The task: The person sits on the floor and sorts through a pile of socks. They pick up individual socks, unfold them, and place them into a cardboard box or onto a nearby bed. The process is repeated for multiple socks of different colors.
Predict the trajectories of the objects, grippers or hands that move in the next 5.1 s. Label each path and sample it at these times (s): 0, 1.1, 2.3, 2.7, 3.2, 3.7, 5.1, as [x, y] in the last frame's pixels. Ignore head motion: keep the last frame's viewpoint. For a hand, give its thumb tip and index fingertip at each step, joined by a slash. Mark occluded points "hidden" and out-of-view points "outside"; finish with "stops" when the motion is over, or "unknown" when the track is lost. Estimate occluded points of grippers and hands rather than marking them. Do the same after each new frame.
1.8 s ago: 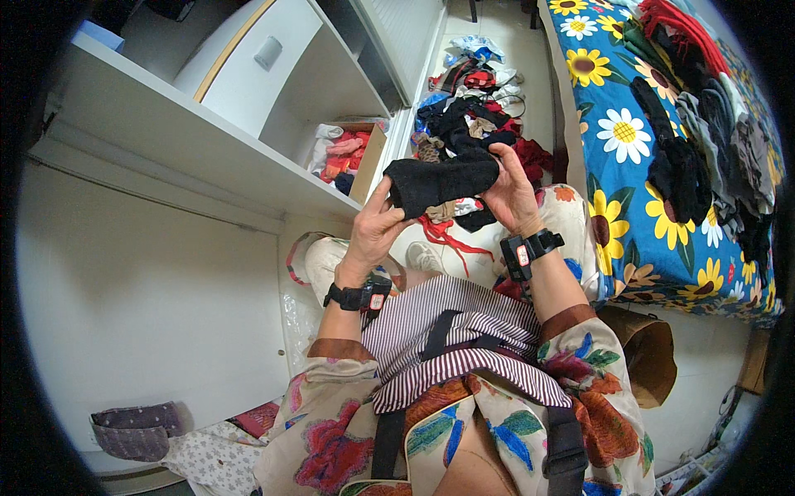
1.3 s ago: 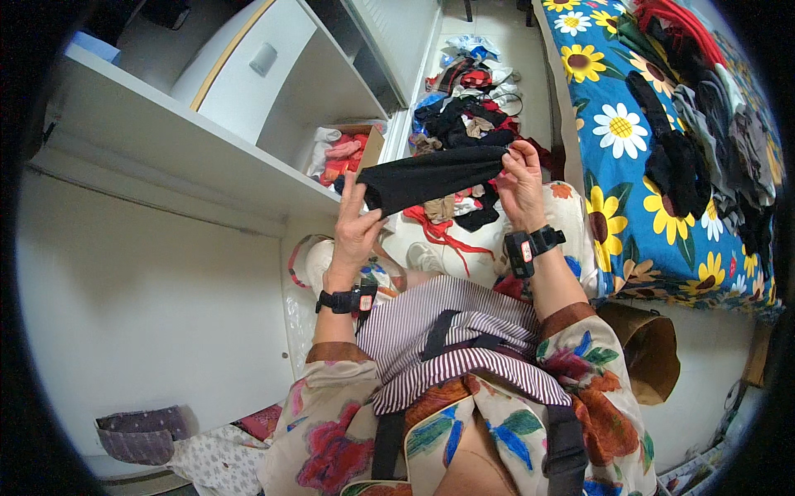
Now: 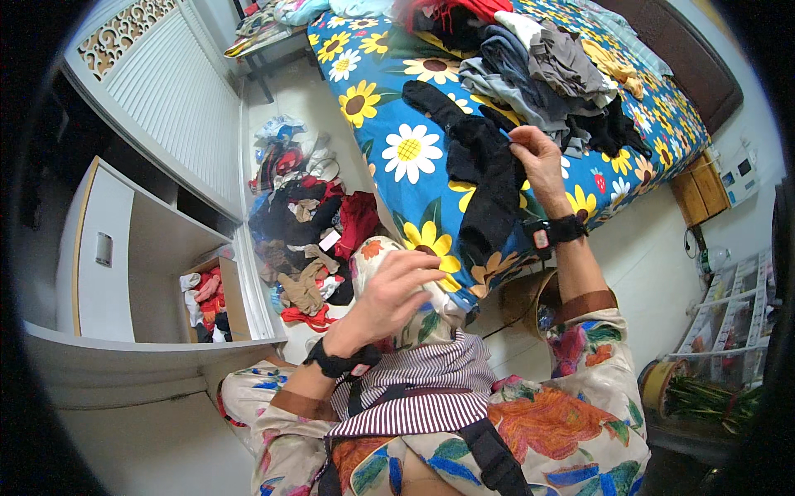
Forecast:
black sock: [494, 205] hidden [490, 185] stops
pair of black socks: [340, 293] [348, 294] [255, 331] [225, 356] [266, 364] [250, 348] [277, 344]
left hand: [425, 295]/[441, 273] [360, 287]/[361, 274] [251, 326]/[235, 316] [215, 352]/[201, 345] [249, 372]/[234, 359] [201, 364]/[198, 356] [217, 351]/[221, 340]
right hand: [512, 146]/[510, 136] [514, 200]/[504, 170] [278, 333]/[277, 290] [286, 322]/[294, 321] [273, 306]/[266, 317] [283, 293]/[274, 288] [300, 320]/[292, 316]

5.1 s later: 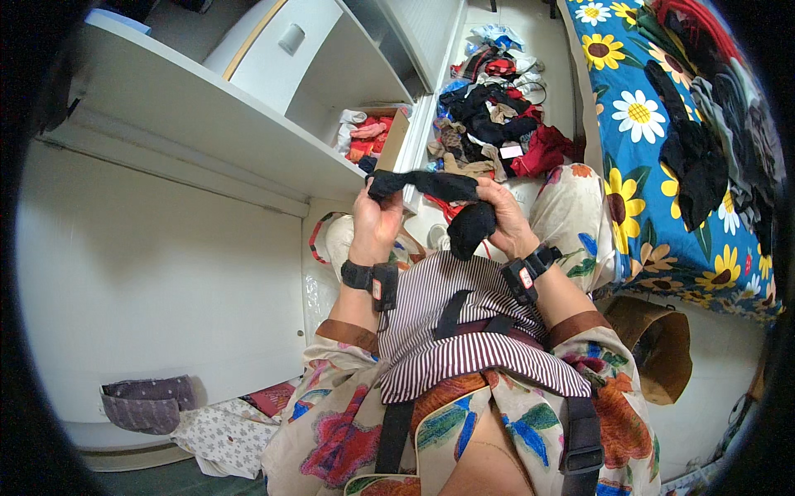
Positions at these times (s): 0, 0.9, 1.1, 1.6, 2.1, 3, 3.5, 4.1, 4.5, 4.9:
pair of black socks: [447, 193] [476, 208] [475, 207] [472, 203] [469, 207] [459, 205] [475, 178] [460, 188] stops
left hand: [364, 175]/[376, 167] [461, 194]/[458, 185] [452, 190]/[454, 189] [436, 185]/[434, 182] [434, 185]/[431, 179] [404, 172]/[412, 171] [469, 179]/[463, 169] [461, 181]/[456, 175] [461, 179]/[456, 175] [458, 183]/[452, 182]
right hand: [477, 189]/[470, 181] [486, 177]/[482, 173] [487, 177]/[483, 172] [494, 172]/[491, 170] [488, 174]/[474, 175] [506, 166]/[504, 151] [501, 164]/[499, 157] [472, 182]/[472, 176] stops

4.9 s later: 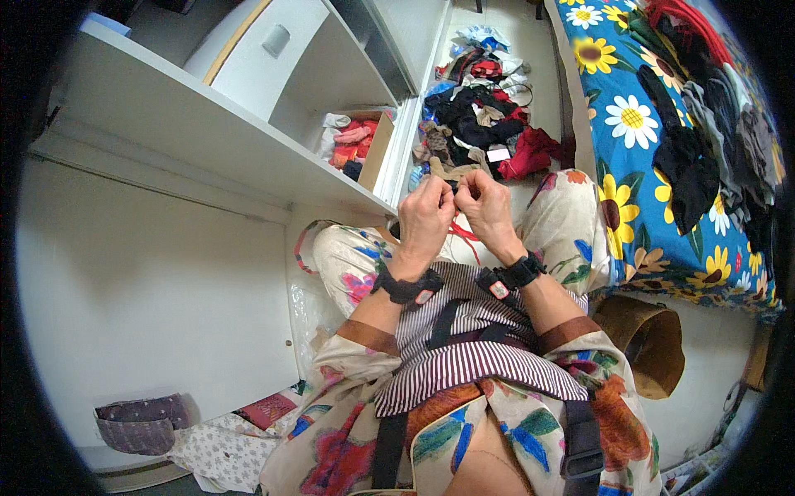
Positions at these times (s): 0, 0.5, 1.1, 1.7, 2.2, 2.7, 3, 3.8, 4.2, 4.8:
pair of black socks: [452, 198] [447, 187] [461, 176] [447, 185] [443, 190] [449, 185] [461, 184] [451, 206] [448, 205] [456, 200]
left hand: [452, 192]/[446, 191] [423, 175]/[417, 178] [427, 167]/[423, 165] [439, 173]/[435, 149] [430, 181]/[424, 175] [431, 189]/[427, 187] [443, 198]/[447, 191] [433, 179]/[430, 179] [423, 171]/[422, 174] [435, 173]/[433, 166]
right hand: [462, 186]/[464, 185] [475, 169]/[473, 174] [486, 166]/[473, 156] [464, 172]/[453, 162] [470, 185]/[464, 172] [475, 178]/[471, 171] [479, 177]/[475, 170] [475, 179]/[472, 178] [465, 184]/[458, 175] [472, 175]/[463, 172]

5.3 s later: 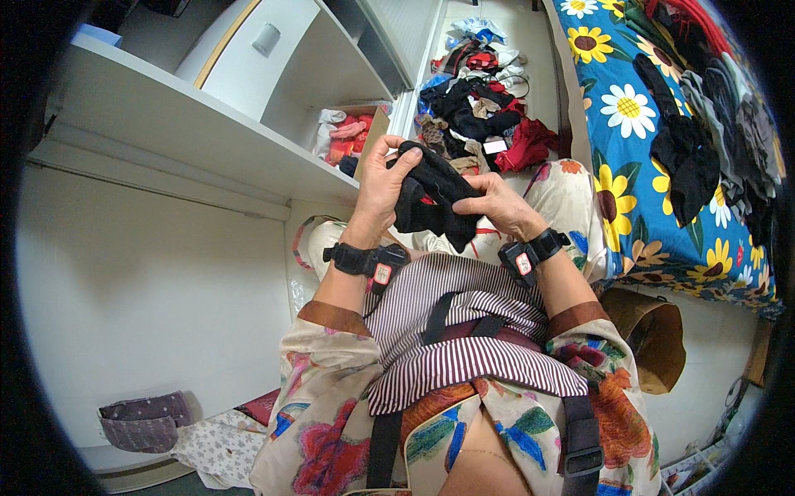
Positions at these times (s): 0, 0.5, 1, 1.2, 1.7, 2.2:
pair of black socks: [435, 193] [423, 189] [427, 189] [427, 190] [457, 193] [467, 182]
left hand: [416, 151]/[410, 147] [363, 141]/[363, 147] [368, 139]/[368, 142] [374, 143]/[373, 147] [394, 162]/[381, 151] [457, 191]/[450, 188]
right hand: [455, 209]/[446, 198] [463, 184]/[453, 187] [458, 200]/[445, 182] [461, 189]/[446, 176] [481, 171]/[466, 166] [490, 163]/[481, 157]

